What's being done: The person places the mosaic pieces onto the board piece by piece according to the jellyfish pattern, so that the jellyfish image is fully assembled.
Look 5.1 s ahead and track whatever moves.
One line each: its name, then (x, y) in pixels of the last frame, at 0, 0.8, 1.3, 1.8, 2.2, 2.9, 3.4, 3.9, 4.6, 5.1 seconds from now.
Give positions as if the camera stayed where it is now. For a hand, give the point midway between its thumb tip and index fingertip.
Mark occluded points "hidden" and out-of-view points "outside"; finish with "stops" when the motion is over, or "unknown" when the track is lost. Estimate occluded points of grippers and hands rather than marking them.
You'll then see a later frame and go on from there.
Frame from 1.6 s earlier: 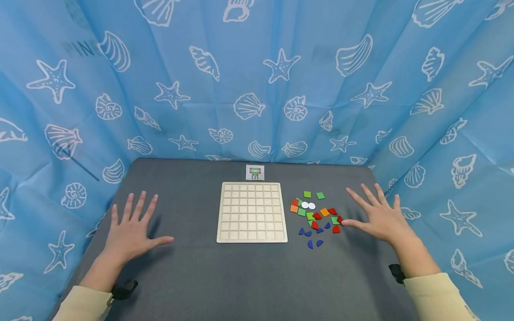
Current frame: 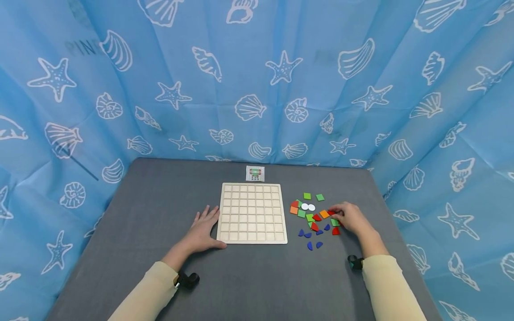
red quarter-circle tile: (331, 212) (334, 209) (333, 208) (332, 208) (323, 199) (298, 193) (285, 191) (272, 190) (268, 192) (267, 194)
right hand: (335, 214) (337, 211) (338, 209) (335, 210) (326, 201) (301, 196) (288, 194) (274, 193) (269, 195) (270, 194)

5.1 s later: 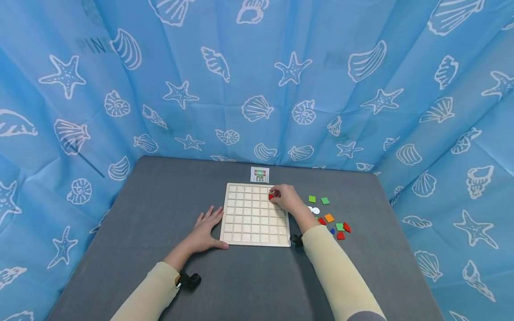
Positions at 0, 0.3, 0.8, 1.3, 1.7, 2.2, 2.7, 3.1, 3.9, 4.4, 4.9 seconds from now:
green square tile: (325, 201) (325, 201) (325, 201) (325, 201) (324, 201) (324, 203) (315, 195) (301, 192) (280, 192) (267, 191) (264, 196)
right hand: (275, 196) (282, 192) (304, 193) (320, 197) (327, 203) (328, 204) (320, 196) (305, 193) (283, 193) (271, 192) (268, 197)

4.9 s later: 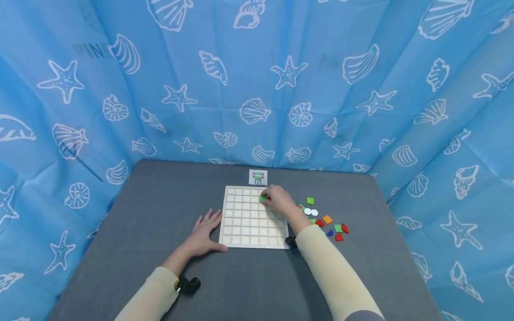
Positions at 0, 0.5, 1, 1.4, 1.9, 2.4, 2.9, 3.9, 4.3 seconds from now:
lime green square tile: (310, 201) (310, 201) (310, 201) (310, 200) (310, 200) (310, 200) (310, 199) (285, 190) (273, 190)
right hand: (266, 199) (265, 198) (279, 194) (292, 194) (308, 196) (315, 200) (314, 200) (289, 191) (276, 191)

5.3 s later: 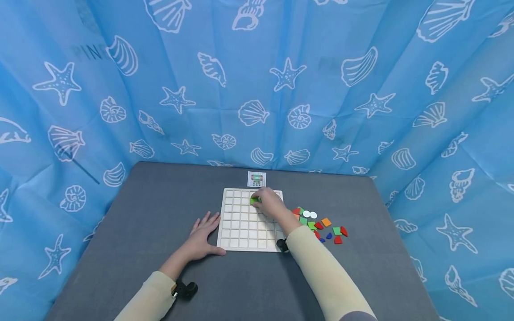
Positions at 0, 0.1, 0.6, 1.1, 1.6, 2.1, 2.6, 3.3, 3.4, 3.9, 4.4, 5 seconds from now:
green square tile: (301, 210) (301, 210) (301, 210) (301, 210) (302, 210) (302, 210) (300, 206) (296, 199) (292, 199) (277, 196) (256, 197) (246, 200)
right hand: (256, 203) (255, 202) (263, 200) (283, 201) (299, 205) (306, 209) (306, 207) (301, 200) (299, 200) (282, 197) (262, 198) (251, 200)

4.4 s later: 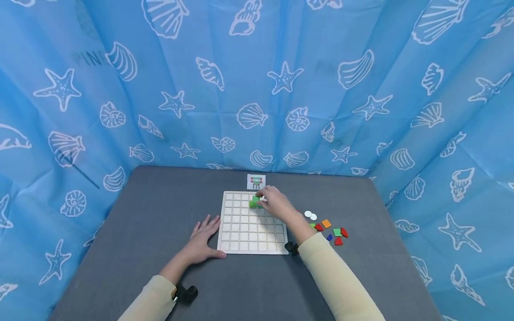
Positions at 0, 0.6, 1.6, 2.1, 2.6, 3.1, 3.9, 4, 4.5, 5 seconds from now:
green square tile: (255, 199) (246, 202) stops
red quarter-circle tile: (296, 212) (296, 212) (296, 212) (296, 213) (296, 213) (295, 213) (296, 210) (295, 210) (286, 202) (273, 200)
right hand: (261, 200) (251, 202) (255, 196) (273, 197) (291, 203) (299, 210) (300, 211) (299, 211) (290, 204) (277, 201)

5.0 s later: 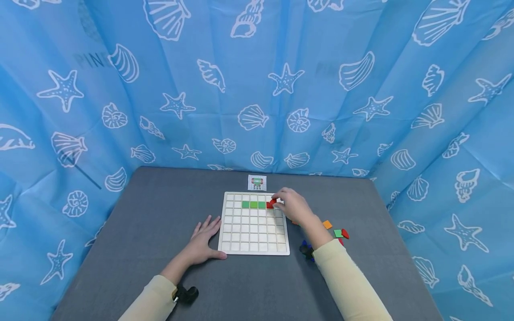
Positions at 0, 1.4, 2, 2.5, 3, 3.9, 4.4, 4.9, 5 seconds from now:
red quarter-circle tile: (273, 202) (238, 203) stops
orange square tile: (296, 221) (296, 221) (296, 221) hidden hidden (296, 220) (294, 216) (274, 208) (272, 209)
right hand: (278, 203) (242, 203) (243, 201) (262, 202) (293, 212) (301, 222) (300, 218) (279, 209) (277, 210)

